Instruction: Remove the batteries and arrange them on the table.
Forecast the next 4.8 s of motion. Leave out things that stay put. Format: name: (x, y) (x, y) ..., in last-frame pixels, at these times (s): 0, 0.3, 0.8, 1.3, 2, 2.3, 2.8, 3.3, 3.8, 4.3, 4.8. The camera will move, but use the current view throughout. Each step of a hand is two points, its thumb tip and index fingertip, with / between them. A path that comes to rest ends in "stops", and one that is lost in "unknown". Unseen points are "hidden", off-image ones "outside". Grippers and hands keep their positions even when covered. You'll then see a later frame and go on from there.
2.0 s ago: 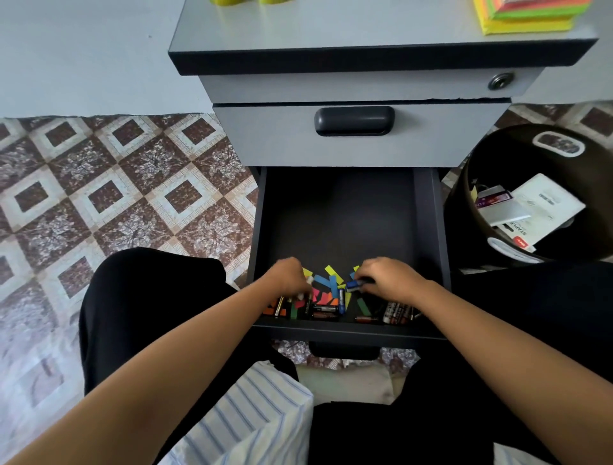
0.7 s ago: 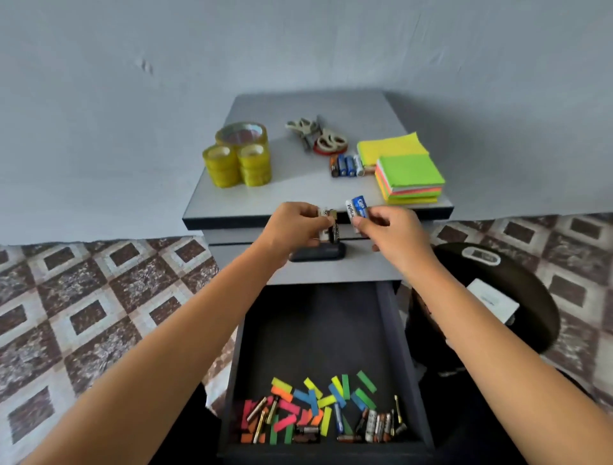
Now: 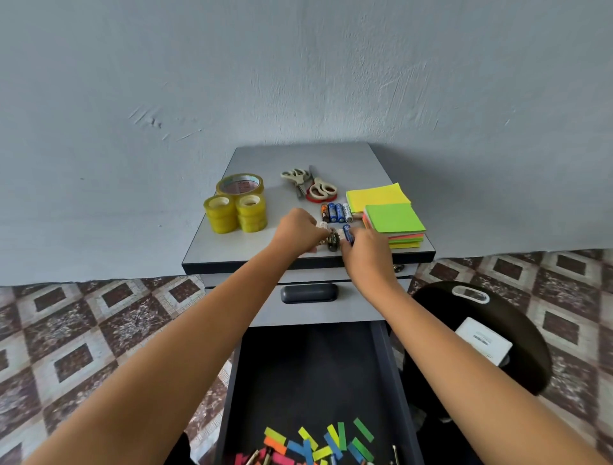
white and black battery pair: (329, 238) (330, 239) (337, 232) (340, 230) stops
blue and white battery pair: (347, 234) (347, 235) (350, 228) (354, 225) (354, 224) (354, 223) (358, 229) stops
blue and silver battery pair: hidden hidden hidden hidden hidden hidden hidden hidden hidden (360, 427) (343, 444)
left hand: (329, 233)/(323, 236) (332, 248)/(328, 229) (335, 237)/(335, 227) (339, 235)/(335, 223) (340, 236)/(335, 223) (339, 236)/(334, 223) (321, 326)/(321, 313) (319, 440)/(319, 431) (319, 446)/(321, 436) outside (309, 427)/(309, 436)
right hand: (345, 235)/(349, 238) (347, 240)/(349, 237) (367, 243)/(357, 238) (370, 241)/(361, 232) (369, 237)/(361, 231) (366, 256)/(361, 246) (356, 320)/(357, 318) (372, 457)/outside (367, 462)/(364, 464) (363, 427)/(355, 422) (349, 441)/(333, 434)

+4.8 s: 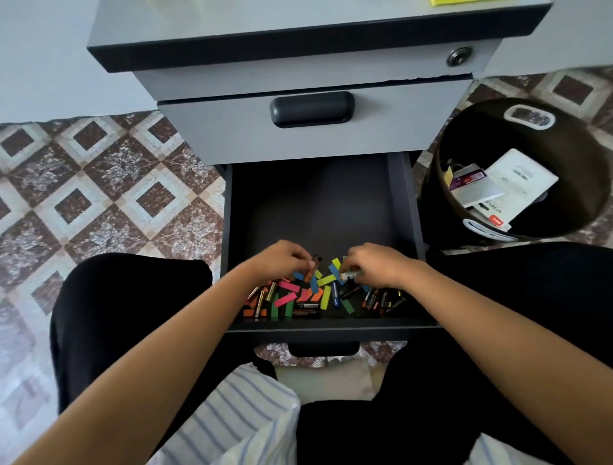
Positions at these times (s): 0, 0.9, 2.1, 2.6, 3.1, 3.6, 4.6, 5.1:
black and brown battery pair: (314, 263) (312, 299) outside outside outside outside outside outside
blue and silver battery pair: (349, 275) (334, 271) outside outside outside outside outside outside
left hand: (314, 263)/(315, 270) (309, 295)/(304, 295) outside outside outside outside outside outside
right hand: (356, 273)/(339, 267) (337, 274)/(330, 265) outside outside outside outside outside outside

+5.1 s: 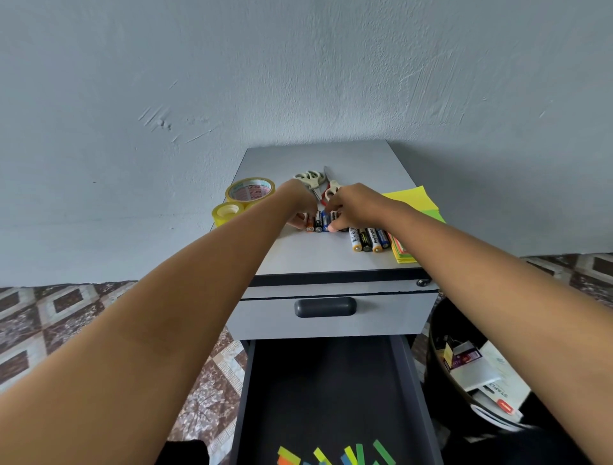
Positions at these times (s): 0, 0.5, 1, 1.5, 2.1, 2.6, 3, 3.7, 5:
brown and white battery pair: hidden hidden hidden hidden hidden hidden hidden (275, 422) outside
left hand: (310, 215)/(308, 209) (320, 300)/(324, 291) outside/(325, 461) outside/(322, 461) outside/(313, 456) outside outside (266, 437)/(272, 431) outside
right hand: (328, 226)/(325, 210) (356, 300)/(352, 284) outside outside outside outside outside outside outside/(311, 448)

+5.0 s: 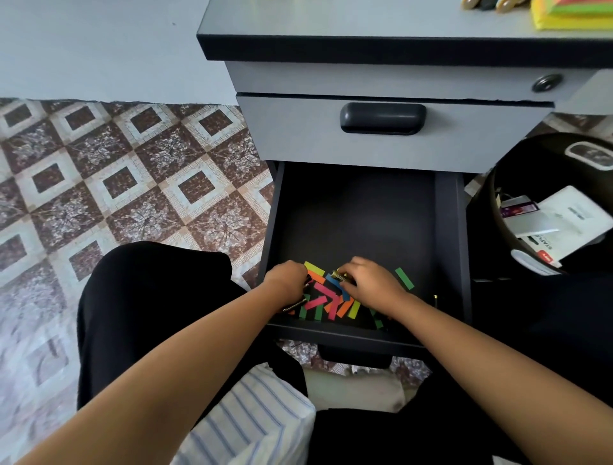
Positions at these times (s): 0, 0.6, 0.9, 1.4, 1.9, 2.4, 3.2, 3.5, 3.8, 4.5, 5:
brown and white battery pair: (307, 285) (293, 235) (295, 225) (357, 107) outside outside outside outside outside outside outside
gold and brown battery pair: (341, 275) (291, 304) (295, 295) (392, 136) outside (416, 1) outside outside outside outside outside
left hand: (295, 284)/(295, 282) (289, 241)/(283, 241) (294, 232)/(291, 231) (357, 119)/(359, 119) outside/(389, 8) outside outside outside outside (401, 82)/(402, 58) (379, 279)/(381, 272)
right hand: (338, 279)/(335, 266) (301, 292)/(292, 291) (303, 291)/(299, 286) (391, 144)/(391, 127) outside outside outside outside outside (456, 106)/(457, 77) (412, 297)/(404, 296)

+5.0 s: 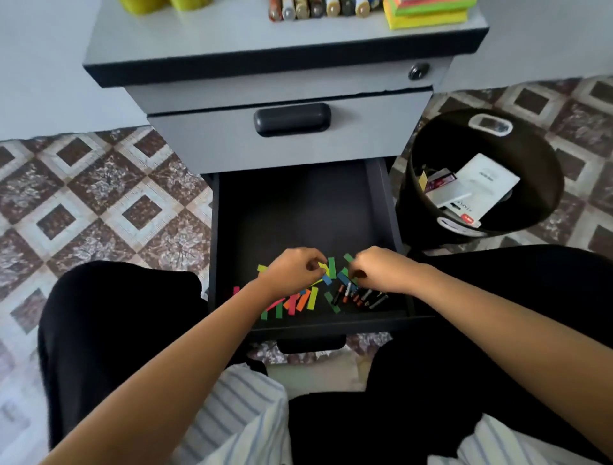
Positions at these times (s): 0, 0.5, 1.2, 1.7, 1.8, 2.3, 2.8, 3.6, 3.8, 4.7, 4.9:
black and orange battery pair: hidden (326, 282) (323, 275) (339, 285) (346, 287) (342, 254) (338, 214) (242, 26) (234, 21) (232, 31) (233, 29)
orange and silver battery pair: hidden hidden hidden (352, 267) (354, 254) (354, 238) (344, 167) (264, 0) (255, 2) (252, 23) (247, 17)
left hand: (325, 267)/(326, 260) (326, 283)/(323, 280) (326, 277)/(320, 278) (341, 286)/(334, 286) (348, 287)/(340, 289) (360, 287)/(355, 288) (341, 209)/(344, 210) (238, 0)/(228, 22) (225, 9)/(219, 35) (223, 26)/(214, 13) (225, 21)/(217, 12)
right hand: (358, 278)/(352, 278) (348, 276)/(342, 273) (364, 280)/(360, 281) (365, 263)/(366, 267) (363, 253)/(360, 256) (356, 237)/(354, 241) (350, 169)/(342, 161) outside outside outside (244, 11)/(229, 7)

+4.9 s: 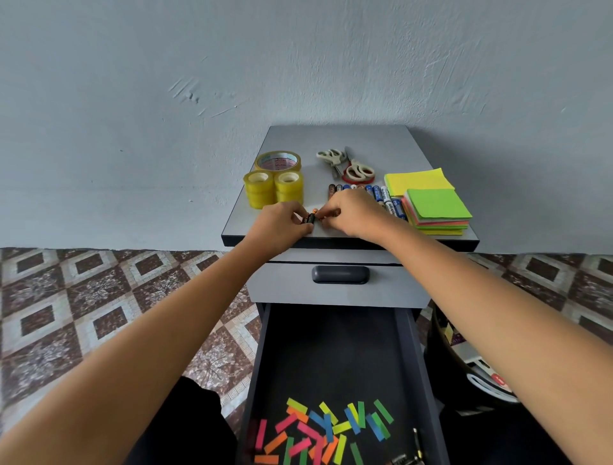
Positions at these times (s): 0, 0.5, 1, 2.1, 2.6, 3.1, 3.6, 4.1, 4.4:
black and orange battery pair: (309, 219) (311, 221) (320, 210) (321, 213) (319, 211) hidden hidden hidden hidden
orange and silver battery pair: (320, 215) (323, 220) (330, 213) (333, 213) (331, 211) hidden hidden hidden hidden
orange-tipped black battery: (397, 461) (397, 461) (397, 461) (397, 461) (397, 461) (392, 461) (392, 394) (398, 407) (403, 452)
black and gold battery: (407, 464) (407, 464) (407, 464) (407, 464) (407, 464) (404, 463) (402, 461) (393, 436) (363, 408)
left hand: (311, 222)/(306, 216) (312, 225)/(309, 215) (322, 215)/(319, 207) (318, 219)/(316, 206) (362, 383)/(363, 372) (356, 426)/(356, 418) (389, 450)/(386, 453) (389, 444)/(381, 444) (360, 414)/(359, 417)
right hand: (323, 219)/(314, 214) (321, 226)/(318, 212) (328, 214)/(326, 207) (340, 223)/(338, 212) (392, 401)/(382, 389) (402, 448)/(399, 451) (395, 398)/(394, 397) (400, 412)/(402, 409) (409, 454)/(405, 449)

